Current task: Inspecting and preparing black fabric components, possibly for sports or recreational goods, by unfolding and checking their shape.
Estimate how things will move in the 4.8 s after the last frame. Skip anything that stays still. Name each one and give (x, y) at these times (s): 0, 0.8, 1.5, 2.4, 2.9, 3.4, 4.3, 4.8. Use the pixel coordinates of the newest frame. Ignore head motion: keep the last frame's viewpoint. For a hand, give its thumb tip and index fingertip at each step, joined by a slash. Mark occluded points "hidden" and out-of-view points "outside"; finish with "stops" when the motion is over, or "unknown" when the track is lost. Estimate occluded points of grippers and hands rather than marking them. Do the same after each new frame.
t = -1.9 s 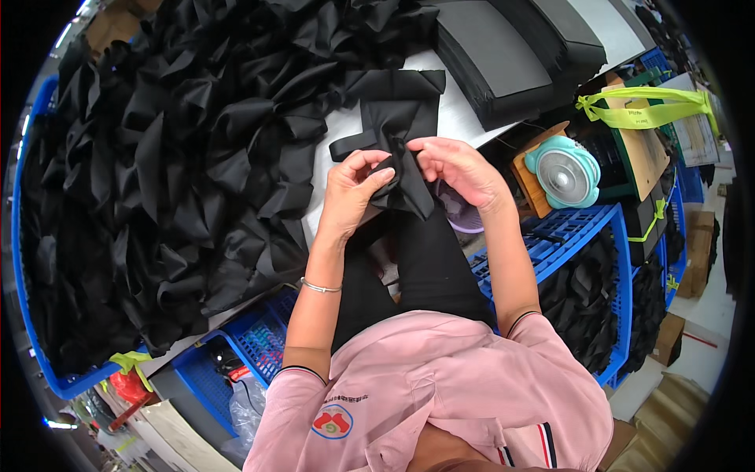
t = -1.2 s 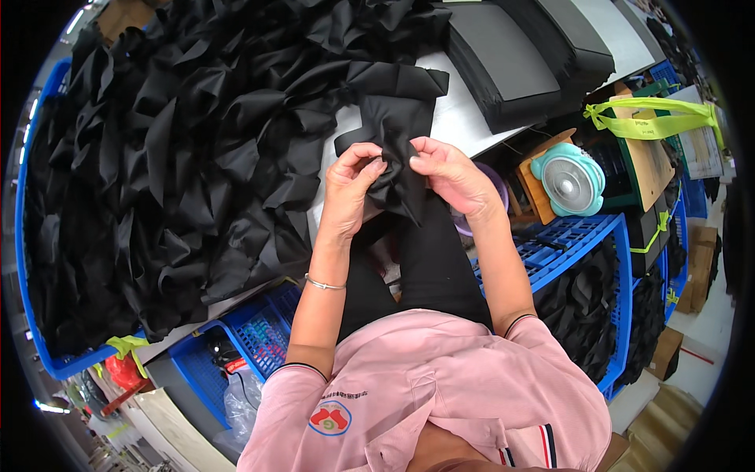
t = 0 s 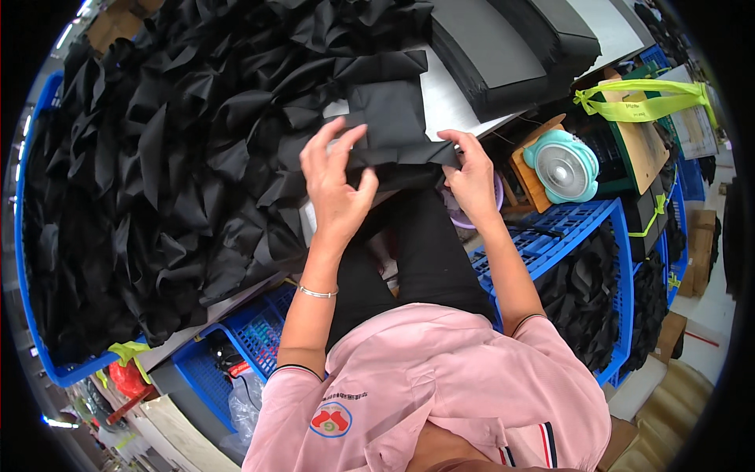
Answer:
black fabric sleeve with strap loop: (390, 120) (399, 115) (399, 115) (397, 111) (429, 157) (452, 185) (433, 191) (417, 196)
flat dark gray insert panel: (487, 39) (493, 24) (413, 239) (442, 224) hidden hidden hidden hidden
left hand: (358, 168)/(359, 134) (445, 195)/(436, 161) (407, 243)/(438, 199) (373, 162)/(360, 144) (447, 245)/(482, 233) (430, 263)/(421, 222) (401, 245)/(423, 215) (401, 252)/(414, 211)
right hand: (446, 166)/(442, 132) (502, 48)/(510, 56) (466, 280)/(464, 276) (463, 242)/(466, 213) (433, 210)/(435, 179) (464, 186)/(450, 167) (460, 188)/(442, 178) (445, 215)/(432, 195)

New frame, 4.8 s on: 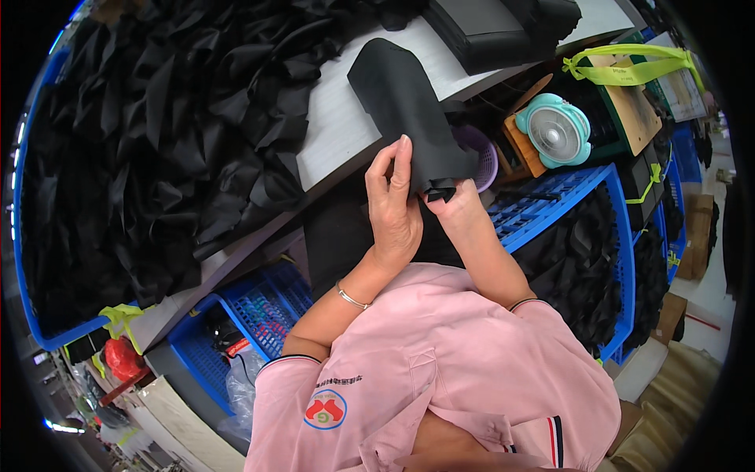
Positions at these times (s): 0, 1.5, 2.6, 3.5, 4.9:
black fabric sleeve with strap loop: (409, 116) (383, 111) (395, 114) (448, 207) hidden
left hand: (398, 191)/(407, 138) (350, 180)/(353, 163) (353, 198)/(346, 186) (383, 200)/(385, 197) (519, 328)/(553, 324)
right hand: (439, 150)/(425, 134) (389, 172)/(382, 154) (384, 185)/(390, 180) (447, 181)/(441, 168) (540, 241)/(547, 252)

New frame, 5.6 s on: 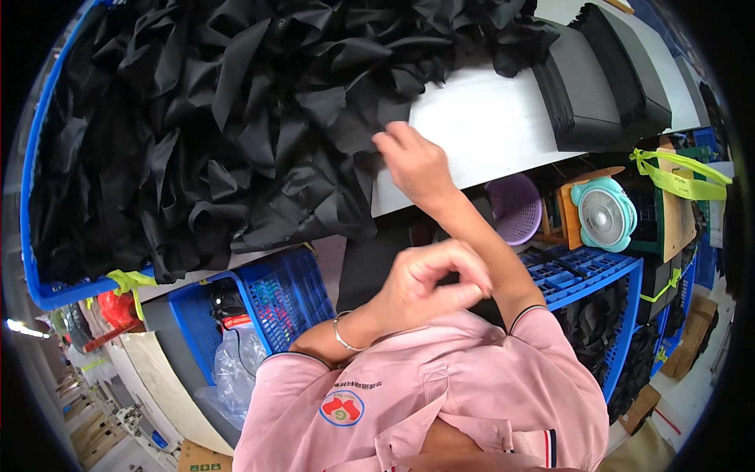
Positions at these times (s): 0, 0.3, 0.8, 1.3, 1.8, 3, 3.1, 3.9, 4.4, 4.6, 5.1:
black fabric sleeve with strap loop: (372, 116) (457, 117) (455, 143) (507, 215) (502, 237) (458, 246) (465, 262) (470, 308) (390, 268) (401, 278) (417, 265)
left hand: (474, 289)/(479, 284) (435, 208)/(404, 167) (474, 188)/(470, 176) (511, 315)/(513, 304) (474, 191)/(472, 192) (449, 146)/(455, 151) (479, 174)/(482, 177) (490, 268)/(503, 253) (401, 161)/(412, 144) (462, 190)/(441, 149) (470, 228)/(477, 197)
right hand: (385, 145)/(382, 135) (501, 159)/(497, 146) (487, 222)/(494, 209) (493, 145)/(489, 116) (494, 157)/(489, 135) (497, 249)/(508, 216) (503, 244)/(520, 210) (390, 273)/(390, 274) (472, 246)/(477, 224) (452, 258)/(456, 230) (520, 263)/(509, 253)

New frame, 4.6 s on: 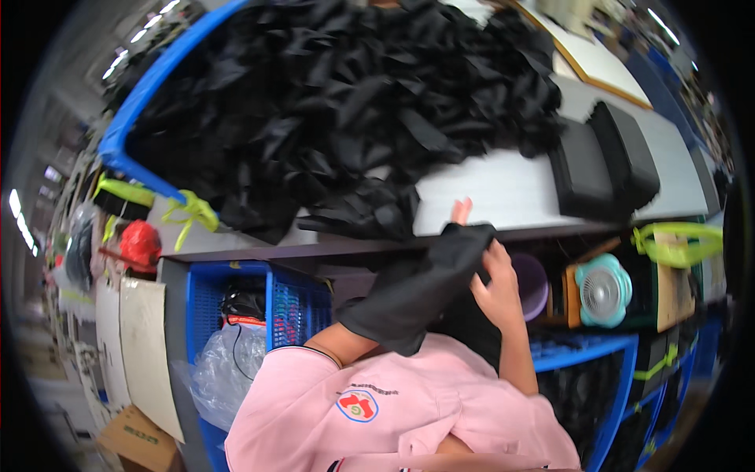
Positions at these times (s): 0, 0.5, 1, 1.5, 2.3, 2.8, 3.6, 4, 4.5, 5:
black fabric sleeve with strap loop: (422, 287) (434, 278) (450, 243) (458, 263) (490, 186) (508, 179) (500, 182) (508, 184) stops
left hand: (481, 227)/(471, 199) (484, 256)/(492, 238) (473, 254)/(482, 227) (458, 250)/(471, 240) (468, 191)/(454, 170) (500, 210)/(496, 204) (498, 200)/(502, 192) (483, 192)/(475, 182) (475, 197)/(476, 186) (488, 206)/(473, 179)
right hand: (467, 271)/(473, 249) (519, 269)/(511, 264) (491, 258)/(524, 226) (491, 278)/(494, 267) (513, 226)/(507, 225) (514, 213)/(525, 201) (503, 198)/(505, 192) (539, 209)/(541, 208) (535, 218)/(547, 207) (581, 184)/(596, 176)

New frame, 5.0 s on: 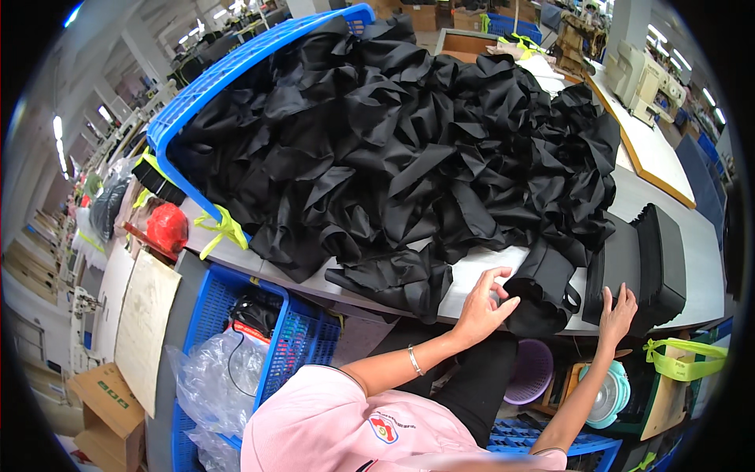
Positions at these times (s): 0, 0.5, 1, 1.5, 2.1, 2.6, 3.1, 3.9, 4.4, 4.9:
black fabric sleeve with strap loop: (544, 287) (544, 287) (544, 287) (544, 287) (544, 287) (558, 284) (560, 297) (553, 338) (544, 339) (546, 336)
flat dark gray insert panel: (621, 260) (622, 256) (646, 252) (517, 322) (486, 374) (522, 360) (514, 365) hidden hidden hidden
left hand: (515, 302)/(508, 273) (511, 339)/(515, 321) (528, 352)/(540, 331) (504, 356)/(530, 322) (494, 330)/(499, 327) (509, 302)/(531, 289) (508, 336)/(522, 337) (498, 375)/(525, 347) (491, 371)/(522, 355) (487, 380)/(512, 352)
right hand: (611, 291)/(627, 284) (609, 278)/(617, 277) (633, 318)/(644, 300) (498, 398)/(502, 384) (484, 409)/(499, 391) (511, 388)/(532, 370) (512, 374)/(528, 361) (549, 351)/(543, 337) (543, 356)/(537, 341) (538, 351)/(536, 337)

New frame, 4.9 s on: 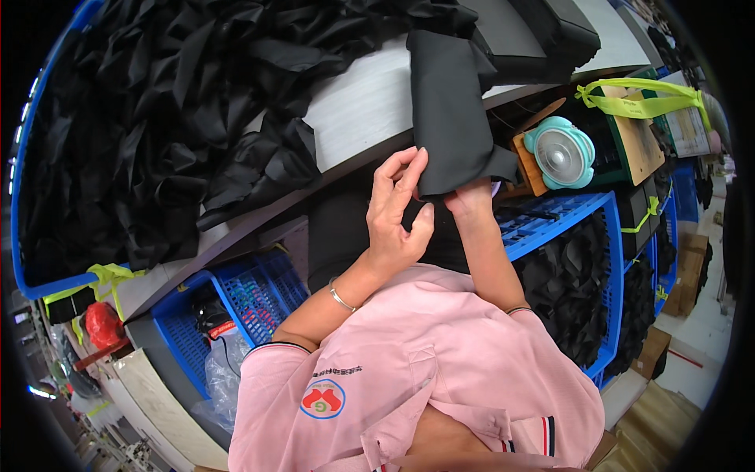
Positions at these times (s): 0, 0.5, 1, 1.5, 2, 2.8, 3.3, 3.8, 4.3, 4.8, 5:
black fabric sleeve with strap loop: (452, 113) (436, 114) (417, 107) (415, 102) (425, 114) (409, 180) (400, 182) (395, 180) (399, 182) (410, 208) (418, 200)
left hand: (423, 200)/(424, 153) (386, 192)/(383, 160) (373, 180)/(378, 161) (411, 183)/(410, 168) (396, 204)/(386, 202) (384, 183)/(389, 172) (380, 184)/(383, 173) (388, 179)/(391, 167) (373, 177)/(376, 165) (378, 197)/(382, 182) (382, 191)/(380, 174)
right hand: (459, 138)/(447, 127) (422, 160)/(421, 148) (411, 168)/(406, 154) (395, 171)/(390, 149) (403, 182)/(406, 177) (444, 172)/(439, 177) (431, 179)/(429, 175) (418, 168)/(416, 162) (463, 161)/(446, 155) (417, 212)/(418, 197) (433, 204)/(438, 192)

